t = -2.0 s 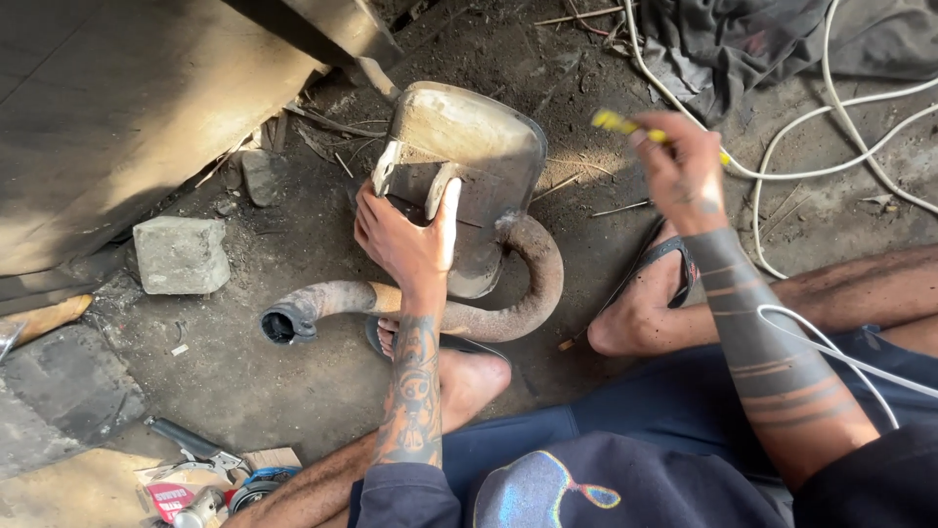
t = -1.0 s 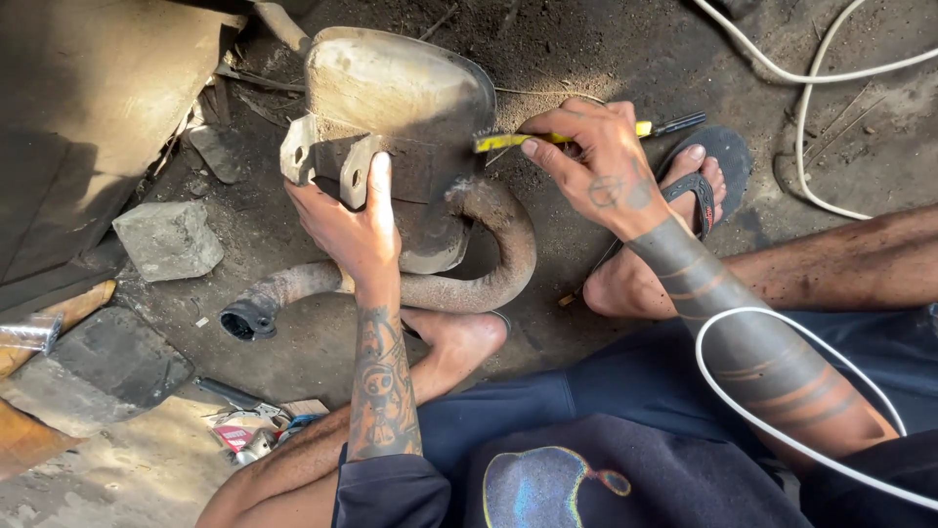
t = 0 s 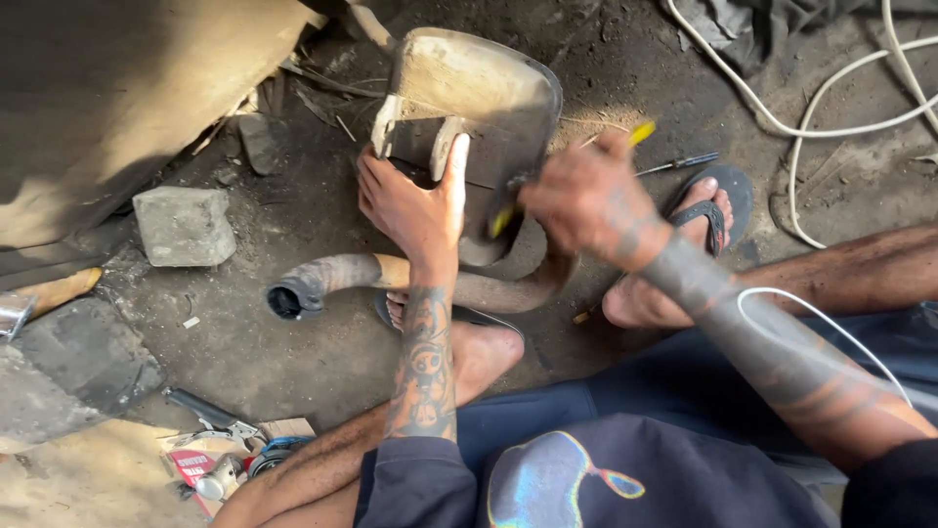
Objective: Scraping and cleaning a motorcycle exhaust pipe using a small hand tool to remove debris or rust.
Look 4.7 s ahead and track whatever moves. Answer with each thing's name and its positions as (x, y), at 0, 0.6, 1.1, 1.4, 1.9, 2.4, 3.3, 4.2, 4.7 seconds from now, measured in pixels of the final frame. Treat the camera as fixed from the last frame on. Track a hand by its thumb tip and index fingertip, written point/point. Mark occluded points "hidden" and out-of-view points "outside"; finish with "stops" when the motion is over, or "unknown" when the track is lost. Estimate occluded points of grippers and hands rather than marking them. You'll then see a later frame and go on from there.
rusty motorcycle muffler with curved pipe: (479, 142) (471, 141) (460, 141) (456, 140) (446, 156) (435, 156) stops
small yellow wire brush: (569, 177) (636, 134) (613, 278) (582, 216) (574, 218) (541, 165) (519, 145) (526, 167) (556, 182)
left hand: (469, 141)/(381, 144) (463, 140)/(375, 151) (468, 171)/(376, 166) (469, 170)/(373, 162) (452, 183)/(406, 180) (440, 199)/(380, 192) (434, 200)/(377, 193) (428, 190)/(373, 191) (435, 197)/(377, 190)
right hand: (534, 202)/(532, 209) (597, 137)/(602, 131) (617, 274)/(599, 245) (585, 230)/(576, 203) (583, 235)/(572, 195) (560, 194)/(531, 158) (545, 174)/(508, 135) (559, 205)/(524, 165) (585, 217)/(555, 179)

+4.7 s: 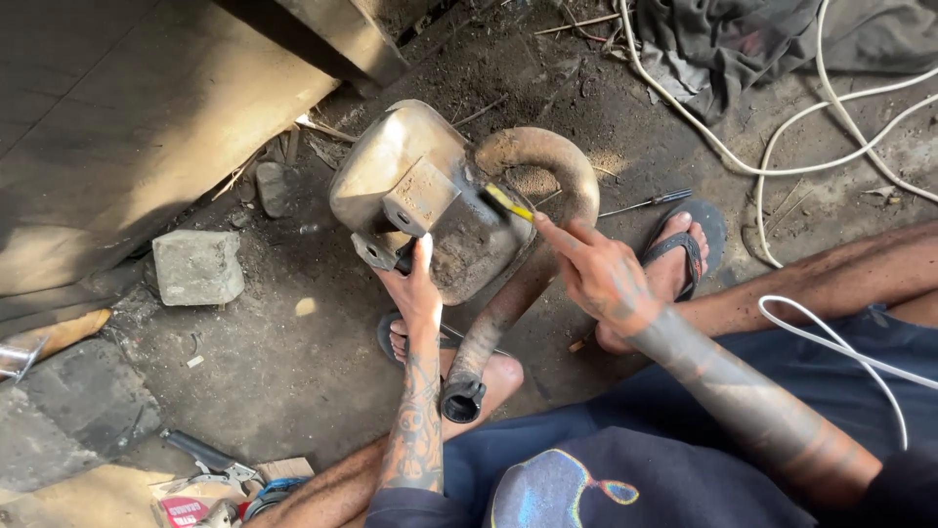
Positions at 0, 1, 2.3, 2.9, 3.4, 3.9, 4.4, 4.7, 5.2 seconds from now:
small yellow wire brush: (539, 223) (552, 211) (518, 182) (508, 188) (569, 151) (570, 155) (567, 143) (500, 146) (480, 125)
right hand: (567, 253)/(538, 220) (572, 239)/(541, 208) (545, 202)/(507, 170) (528, 210)/(495, 176) (584, 186)/(561, 148) (586, 194)/(563, 146) (587, 171)/(557, 140) (513, 176)/(487, 142) (500, 148)/(465, 126)

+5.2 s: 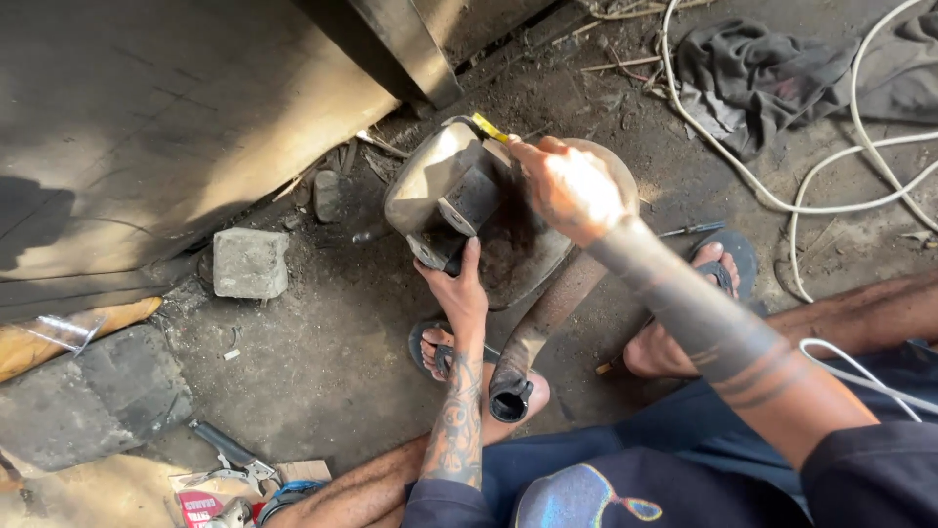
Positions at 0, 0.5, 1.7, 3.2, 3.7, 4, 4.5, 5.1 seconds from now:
small yellow wire brush: (525, 150) (554, 177) (516, 131) (632, 244) (594, 252) (605, 244) (596, 248) (552, 282)
right hand: (542, 171)/(510, 149) (563, 182)/(535, 164) (531, 149)/(503, 130) (657, 254)/(629, 233) (599, 251)/(590, 251) (606, 254)/(602, 253) (593, 256)/(594, 255) (558, 293)/(552, 293)

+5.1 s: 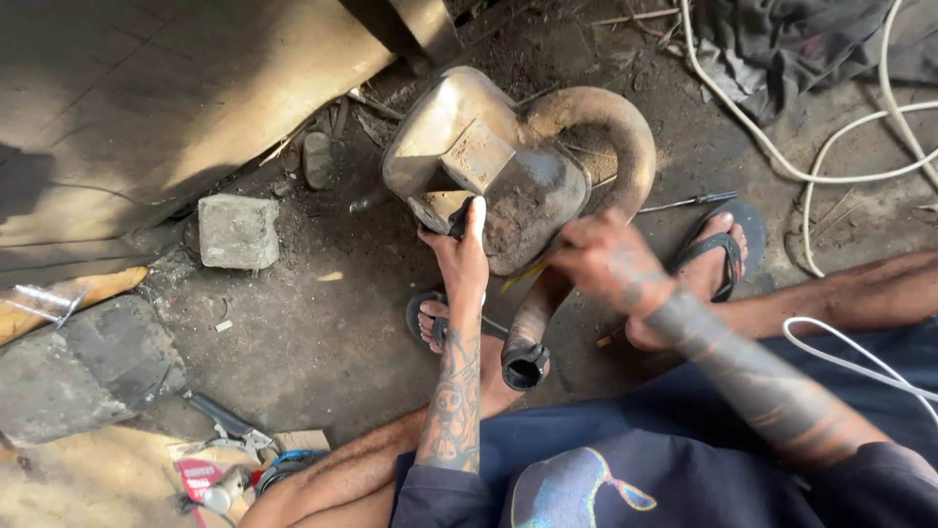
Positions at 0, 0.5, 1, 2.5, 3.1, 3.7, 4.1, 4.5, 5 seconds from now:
small yellow wire brush: (560, 254) (584, 239) (628, 186) (630, 223) (617, 233) (612, 202) (601, 210) (608, 171) (650, 215)
left hand: (478, 197)/(427, 213) (480, 196)/(429, 210) (476, 208)/(430, 207) (484, 201)/(434, 203) (477, 203)/(432, 211) (481, 206)/(439, 222) (481, 211)/(437, 238) (478, 209)/(430, 227) (482, 207)/(433, 220)
right hand: (566, 265)/(560, 265) (593, 239)/(587, 241) (652, 191)/(627, 186) (654, 276)/(634, 218) (632, 270)/(620, 225) (623, 243)/(617, 195) (615, 255)/(608, 203) (636, 192)/(605, 171) (684, 225)/(661, 222)

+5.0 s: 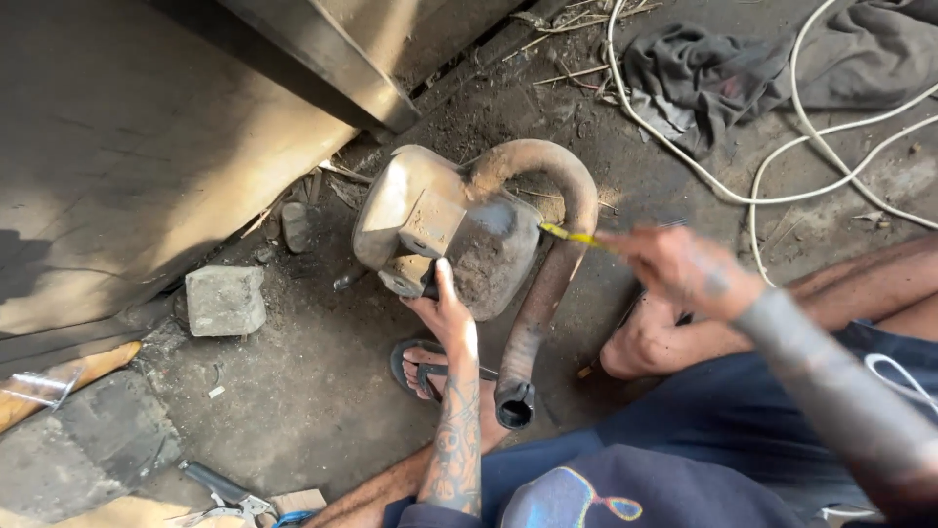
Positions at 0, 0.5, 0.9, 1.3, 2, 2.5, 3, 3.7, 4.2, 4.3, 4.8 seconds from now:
rusty motorcycle muffler with curved pipe: (447, 229) (442, 238) (443, 245) (462, 245) (462, 242) (463, 243) (463, 241) (462, 240) (464, 244) (462, 241) (461, 237)
small yellow wire brush: (601, 243) (653, 252) (678, 367) (620, 333) (512, 327) (507, 315) (525, 295) (554, 273) (542, 282) (509, 319) (506, 322)
left hand: (448, 251)/(406, 267) (444, 261)/(427, 299) (461, 277)/(476, 267) (489, 328)/(454, 299) (423, 247)/(391, 212) (422, 247)/(387, 212) stops
right hand: (632, 250)/(612, 249) (678, 275)/(653, 237) (695, 397)/(691, 362) (633, 364)/(619, 325) (530, 323)/(521, 320) (498, 321)/(507, 310) (518, 300)/(519, 292) (545, 279)/(546, 270) (531, 289)/(535, 281) (509, 316)/(513, 310) (498, 323)/(502, 314)

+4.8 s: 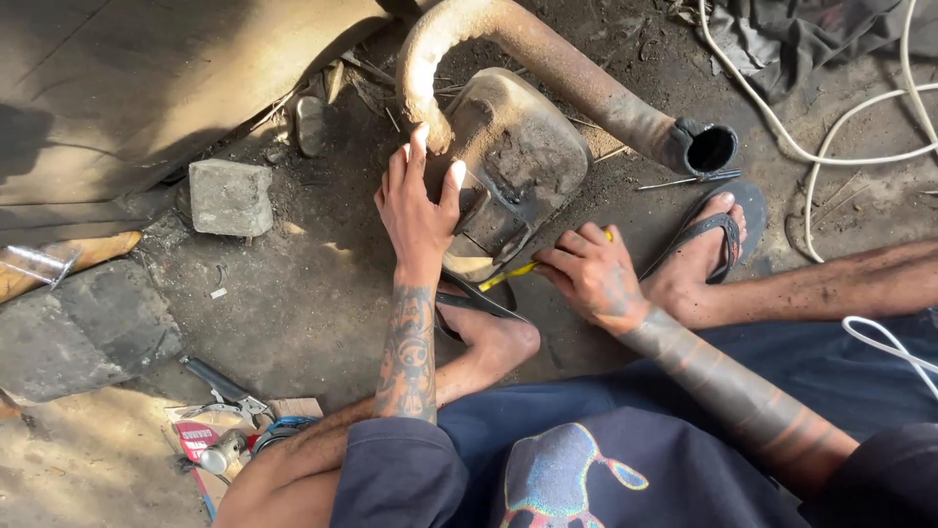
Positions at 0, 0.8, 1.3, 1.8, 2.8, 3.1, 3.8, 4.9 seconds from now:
small yellow wire brush: (542, 264) (537, 281) (555, 284) (580, 291) (607, 288) (606, 289) (617, 276) (624, 246)
left hand: (459, 169)/(423, 131) (458, 168)/(419, 140) (460, 170)/(420, 140) (460, 165)/(417, 141) (461, 178)/(418, 159) (466, 183)/(410, 180) (597, 244)/(503, 171) (588, 222)/(507, 175)
right hand: (535, 264)/(540, 255) (542, 284)/(543, 280) (555, 286)/(555, 279) (587, 305)/(580, 291) (622, 301)/(608, 301) (609, 305)/(606, 296) (625, 299)/(618, 250) (632, 263)/(618, 223)

